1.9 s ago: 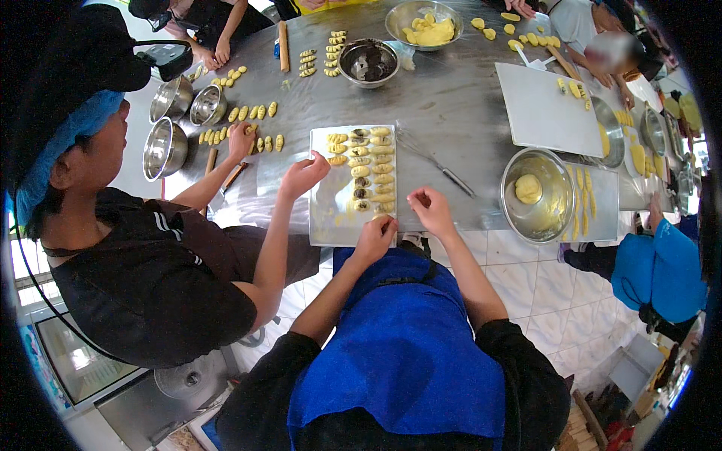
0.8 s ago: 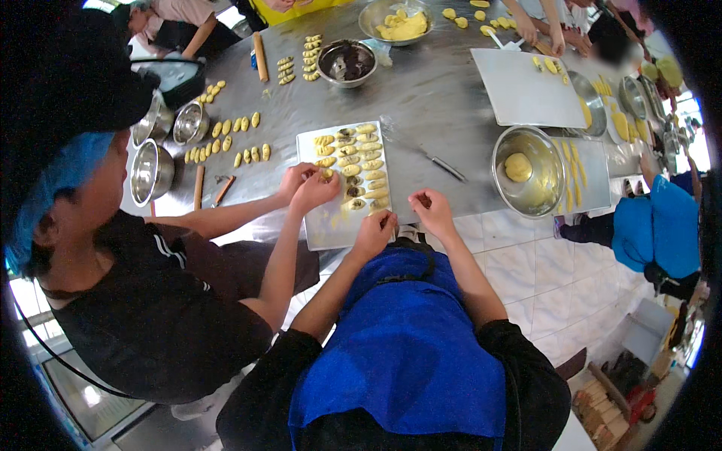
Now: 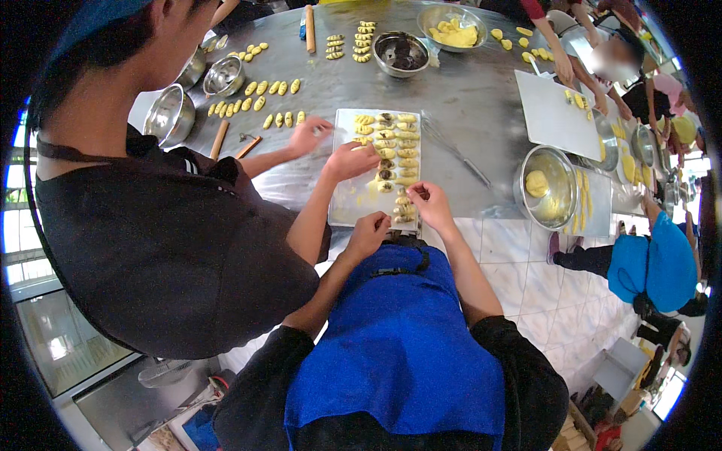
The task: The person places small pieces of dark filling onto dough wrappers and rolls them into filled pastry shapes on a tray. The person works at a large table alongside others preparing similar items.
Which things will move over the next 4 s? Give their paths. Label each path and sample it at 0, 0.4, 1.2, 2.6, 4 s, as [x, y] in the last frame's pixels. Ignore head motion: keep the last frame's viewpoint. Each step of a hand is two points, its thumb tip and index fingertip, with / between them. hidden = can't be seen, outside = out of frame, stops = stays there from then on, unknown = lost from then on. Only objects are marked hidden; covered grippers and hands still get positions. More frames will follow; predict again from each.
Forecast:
small lump of dark filling: [422, 193] [425, 191] [434, 182] [466, 186] [444, 181]
left hand: [389, 218]/[386, 223] [384, 216]/[382, 223] [385, 216]/[383, 222] [423, 209]/[420, 215] [403, 206]/[400, 211]
right hand: [408, 191]/[410, 192] [410, 189]/[411, 190] [420, 178]/[420, 181] [454, 185]/[454, 187] [430, 178]/[429, 180]

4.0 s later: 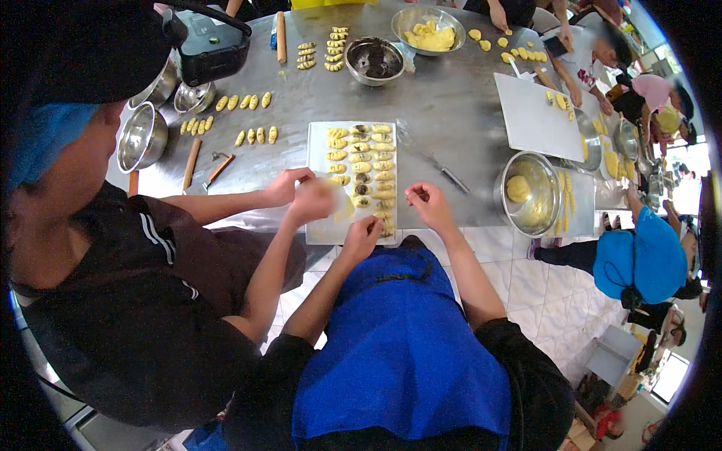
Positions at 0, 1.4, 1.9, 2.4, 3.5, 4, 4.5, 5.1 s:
small lump of dark filling: [422, 195] [444, 209] [432, 208] [432, 212] [427, 210] stops
left hand: [381, 222]/[378, 227] [403, 228]/[399, 234] [390, 228]/[387, 234] [389, 231]/[386, 235] [385, 232]/[382, 235] [382, 229]/[379, 233] [382, 225]/[378, 229] [383, 224]/[379, 227]
right hand: [407, 193]/[407, 195] [430, 205]/[430, 206] [417, 206]/[417, 207] [418, 210]/[417, 209] [412, 208]/[412, 208] stops

